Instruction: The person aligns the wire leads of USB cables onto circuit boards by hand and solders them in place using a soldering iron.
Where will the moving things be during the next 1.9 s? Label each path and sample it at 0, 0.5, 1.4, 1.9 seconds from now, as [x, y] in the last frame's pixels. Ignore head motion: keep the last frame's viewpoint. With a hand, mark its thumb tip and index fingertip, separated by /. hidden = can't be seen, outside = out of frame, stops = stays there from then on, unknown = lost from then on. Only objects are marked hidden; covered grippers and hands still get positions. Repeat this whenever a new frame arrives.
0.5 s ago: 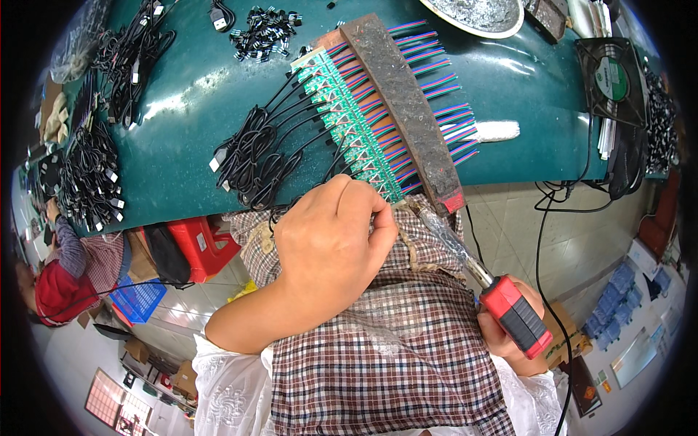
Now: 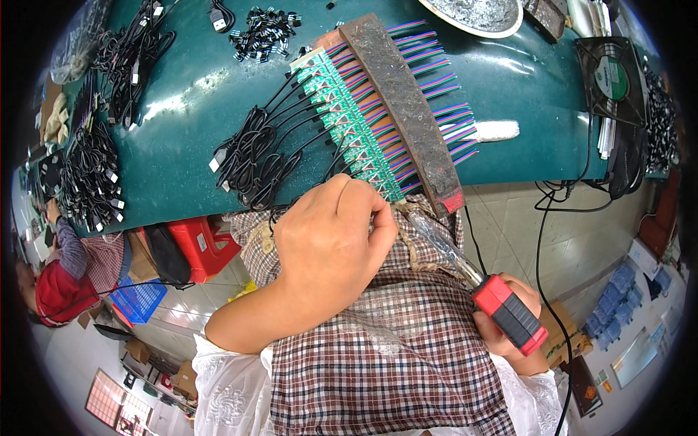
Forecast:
red and black soldering gun: [499, 303] [537, 293] [568, 211] [441, 119]
left hand: [375, 209]/[369, 213] [375, 208]/[369, 212] [377, 216]/[374, 211] [308, 116]/[283, 76]
right hand: [472, 319]/[485, 301] [492, 304]/[500, 295] [502, 223]/[512, 204] [397, 155]/[454, 106]

